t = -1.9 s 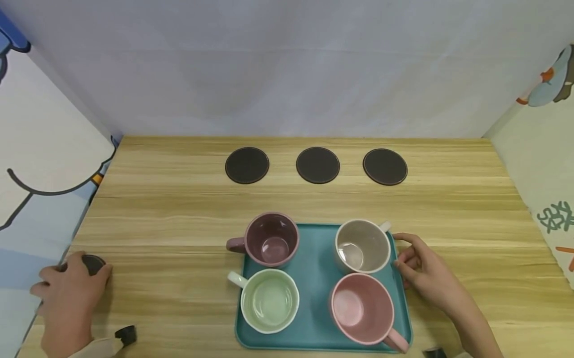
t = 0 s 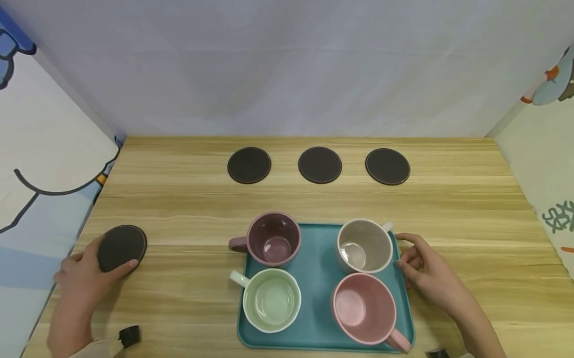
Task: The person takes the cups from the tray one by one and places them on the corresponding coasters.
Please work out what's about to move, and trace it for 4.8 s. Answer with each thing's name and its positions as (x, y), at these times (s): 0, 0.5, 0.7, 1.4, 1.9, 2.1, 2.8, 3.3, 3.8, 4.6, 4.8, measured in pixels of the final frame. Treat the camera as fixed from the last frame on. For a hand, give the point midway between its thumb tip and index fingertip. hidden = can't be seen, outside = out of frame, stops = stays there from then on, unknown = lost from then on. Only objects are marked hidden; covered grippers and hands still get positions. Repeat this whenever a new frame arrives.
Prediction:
round black coaster: (122, 249) (136, 237) (140, 231) (152, 214) (161, 199) (163, 194) (174, 179) (182, 170) stops
left hand: (123, 241) (139, 231) (141, 228) (154, 217) (163, 203) (165, 199) (177, 185) (184, 177) (183, 175) (175, 174) (181, 175)

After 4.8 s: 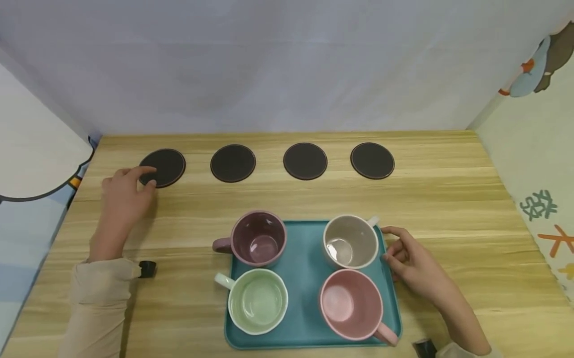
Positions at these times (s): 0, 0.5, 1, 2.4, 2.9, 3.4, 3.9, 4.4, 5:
purple mug: (258, 239) (258, 239) (258, 239) (259, 238) (258, 238) (236, 216) (192, 181) (160, 156) (143, 150)
left hand: (161, 175) (206, 213) (216, 235) (219, 244) (219, 242) (201, 225) (167, 205) (146, 186) (139, 177)

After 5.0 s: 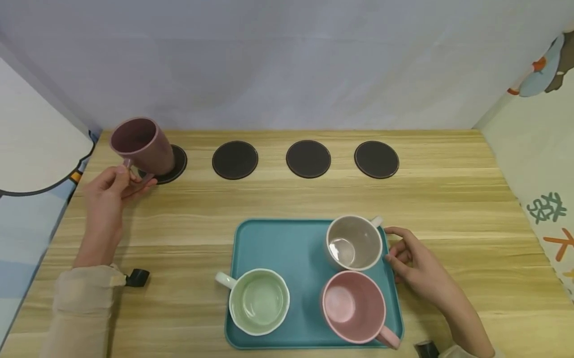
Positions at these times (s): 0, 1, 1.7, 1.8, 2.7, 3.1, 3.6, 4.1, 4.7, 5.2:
light green mug: (259, 300) (259, 300) (259, 300) (259, 300) (259, 300) (259, 300) (258, 302) (259, 304) (261, 304) (268, 292)
left hand: (140, 174) (139, 169) (164, 192) (169, 195) (211, 256) (220, 273) (221, 280) (220, 291) (225, 298) (228, 291)

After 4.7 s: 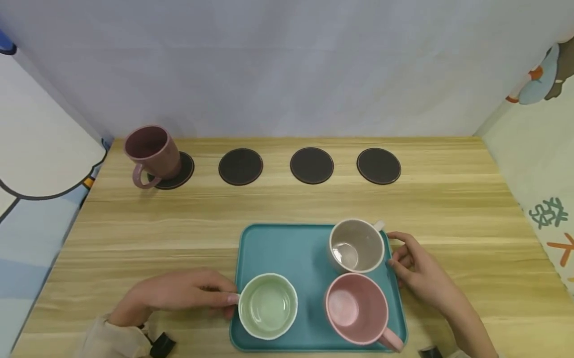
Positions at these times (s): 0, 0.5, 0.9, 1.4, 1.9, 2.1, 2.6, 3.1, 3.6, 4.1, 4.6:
light green mug: (267, 305) (274, 294) (266, 270) (250, 229) (235, 188) (230, 173) (222, 152) (223, 147) (226, 149) (232, 153) (233, 151)
left hand: (233, 299) (235, 293) (231, 275) (216, 244) (201, 214) (201, 203) (207, 181) (212, 172) (217, 174) (223, 177) (227, 175)

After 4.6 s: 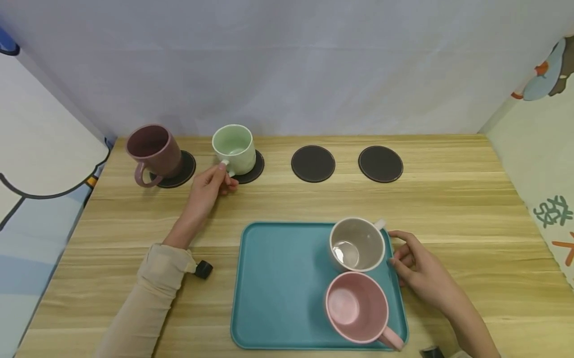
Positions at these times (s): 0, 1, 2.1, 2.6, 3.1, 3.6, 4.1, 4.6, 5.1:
beige mug: (357, 245) (357, 245) (358, 245) (359, 246) (358, 247) (349, 245) (346, 234) (362, 205) (387, 161)
left hand: (228, 174) (244, 204) (252, 224) (243, 234) (245, 248) stops
right hand: (377, 242) (380, 241) (368, 222) (373, 231) (379, 237) (374, 239) (370, 232) (380, 208) (403, 184)

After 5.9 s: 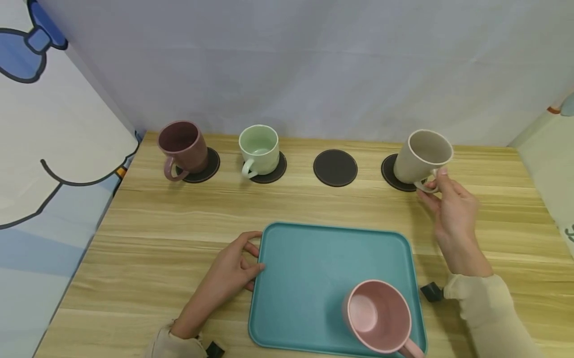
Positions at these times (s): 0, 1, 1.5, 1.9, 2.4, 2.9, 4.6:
right hand: (422, 176) (413, 175) (409, 187) (412, 200) (407, 244) (409, 290) (391, 342)

